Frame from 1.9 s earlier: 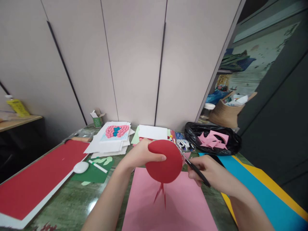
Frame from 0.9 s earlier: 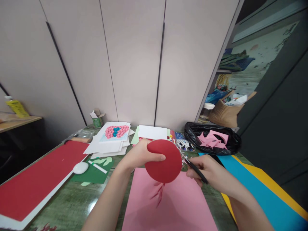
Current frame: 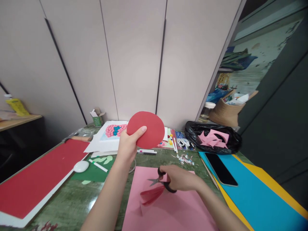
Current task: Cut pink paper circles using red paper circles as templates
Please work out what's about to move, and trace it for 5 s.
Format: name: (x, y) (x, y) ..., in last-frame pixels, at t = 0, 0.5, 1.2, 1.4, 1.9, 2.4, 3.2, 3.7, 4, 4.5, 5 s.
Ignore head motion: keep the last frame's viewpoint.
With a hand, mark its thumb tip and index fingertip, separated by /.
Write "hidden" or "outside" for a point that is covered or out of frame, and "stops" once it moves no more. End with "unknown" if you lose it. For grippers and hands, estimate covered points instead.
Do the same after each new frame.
red paper circle: (146, 130) (145, 130) (140, 128) (141, 129) (164, 146) (174, 149) (177, 144) (201, 128) (191, 133) (191, 140) (189, 145)
stack of pink paper circles: hidden hidden hidden hidden (180, 139) (187, 135) (166, 130) (164, 136) (169, 141) (171, 146) (167, 141)
black-handled scissors: (161, 180) (166, 173) (213, 143) (226, 135) (218, 137) (199, 150) (203, 147) (233, 140) (220, 140) (212, 144) (212, 144)
pink paper offcuts: (152, 196) (154, 197) (196, 147) (204, 138) hidden hidden hidden hidden hidden hidden hidden
left hand: (145, 128)/(143, 123) (145, 127)/(143, 122) (139, 126)/(138, 122) (140, 127)/(139, 123) (164, 144)/(163, 142) (171, 143)/(172, 147) (164, 136)/(163, 140) (157, 135)/(154, 135) (162, 136)/(156, 134) (164, 137)/(157, 141) (158, 132)/(145, 143)
right hand: (171, 187)/(161, 180) (165, 179)/(166, 179) unknown

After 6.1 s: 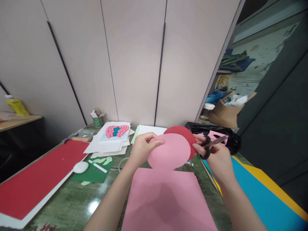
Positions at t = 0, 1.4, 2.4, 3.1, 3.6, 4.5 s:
red paper circle: (184, 136) (191, 153) (184, 157) (182, 144) hidden (222, 172)
stack of pink paper circles: (169, 151) (172, 143) (170, 143) (167, 146) (155, 151) (139, 152)
black-handled scissors: (209, 144) (206, 146) (198, 149) (207, 146) (209, 158) (234, 168)
left hand: (164, 141)/(160, 144) (161, 139)/(164, 133) (160, 138)/(163, 134) (159, 137)/(159, 138) (147, 140)/(149, 137) (136, 145)/(135, 143)
right hand: (193, 146)/(192, 137) (191, 147)/(190, 135) (192, 152)/(186, 139) (190, 146)/(189, 136) (189, 153)/(189, 142) (217, 163)/(214, 157)

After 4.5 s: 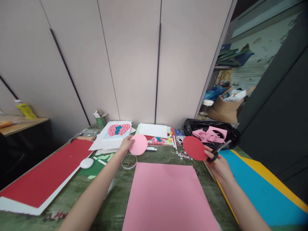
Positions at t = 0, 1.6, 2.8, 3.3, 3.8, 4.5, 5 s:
black-handled scissors: (217, 152) (193, 158) hidden hidden (183, 164) stops
large pink paper sheet: (168, 198) (167, 197) (175, 192) (172, 193) (165, 192) (168, 183) (163, 128)
left hand: (136, 139)/(135, 137) (145, 168)/(150, 163) (145, 159)/(142, 155) (146, 154)/(144, 151) (149, 155)/(146, 153) (157, 153)/(155, 145) (158, 113)/(154, 107)
right hand: (206, 151)/(205, 146) (192, 163)/(195, 164) unknown

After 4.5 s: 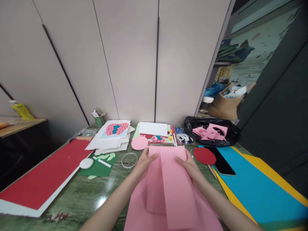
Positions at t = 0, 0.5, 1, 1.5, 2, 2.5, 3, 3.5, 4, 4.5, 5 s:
large pink paper sheet: (169, 183) (164, 125) (166, 127) (166, 127) (169, 126) (171, 129) (168, 128) (167, 129) (166, 129) (165, 130) (164, 131)
left hand: (158, 152)/(155, 144) (158, 110)/(154, 104) (157, 112)/(158, 110) (159, 112)/(160, 109) (162, 109)/(163, 105) (163, 109)/(165, 108) (160, 108)/(162, 108) (159, 109)/(161, 109) (158, 109)/(161, 109) (157, 108)/(159, 109) (157, 108)/(159, 106)
right hand: (176, 156)/(180, 146) (178, 109)/(190, 90) (179, 112)/(182, 110) (178, 112)/(183, 111) (184, 109)/(186, 110) (187, 108)/(187, 108) (184, 108)/(186, 110) (184, 109)/(186, 111) (183, 109)/(184, 110) (185, 108)/(186, 109) (186, 108)/(188, 107)

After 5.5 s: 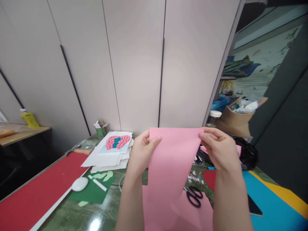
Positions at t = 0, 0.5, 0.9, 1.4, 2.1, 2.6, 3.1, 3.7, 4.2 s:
left hand: (162, 137)/(164, 131) (162, 136)/(164, 131) (162, 137)/(164, 131) (163, 137)/(165, 133) (162, 137)/(165, 131) (160, 137)/(163, 131) (160, 135)/(162, 130) (156, 135)/(158, 129) (157, 135)/(159, 129)
right hand: (199, 134)/(201, 130) (201, 133)/(201, 128) (201, 132)/(202, 127) (202, 132)/(204, 127) (202, 132)/(206, 126) (199, 133)/(198, 130) (196, 132)/(198, 132) (193, 135)/(194, 136) (192, 136)/(193, 137)

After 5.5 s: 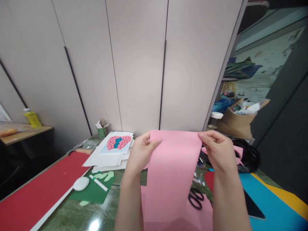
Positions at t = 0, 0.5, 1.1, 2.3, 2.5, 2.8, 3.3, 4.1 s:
large pink paper sheet: (171, 173) (168, 171) (169, 170) (173, 167) (176, 152) (178, 147) (176, 147) (174, 149)
left hand: (162, 139)/(165, 136) (159, 137)/(161, 134) (159, 137)/(161, 131) (162, 138)/(164, 133) (164, 140)/(165, 137) (164, 140)/(164, 139) (163, 139)/(163, 139) (161, 139)/(162, 138)
right hand: (199, 135)/(200, 136) (192, 141)/(193, 141) (192, 143)/(193, 144) (194, 137)/(201, 145) (202, 134)/(208, 143) (204, 134)/(209, 142) (203, 134)/(204, 138) (204, 133)/(205, 131)

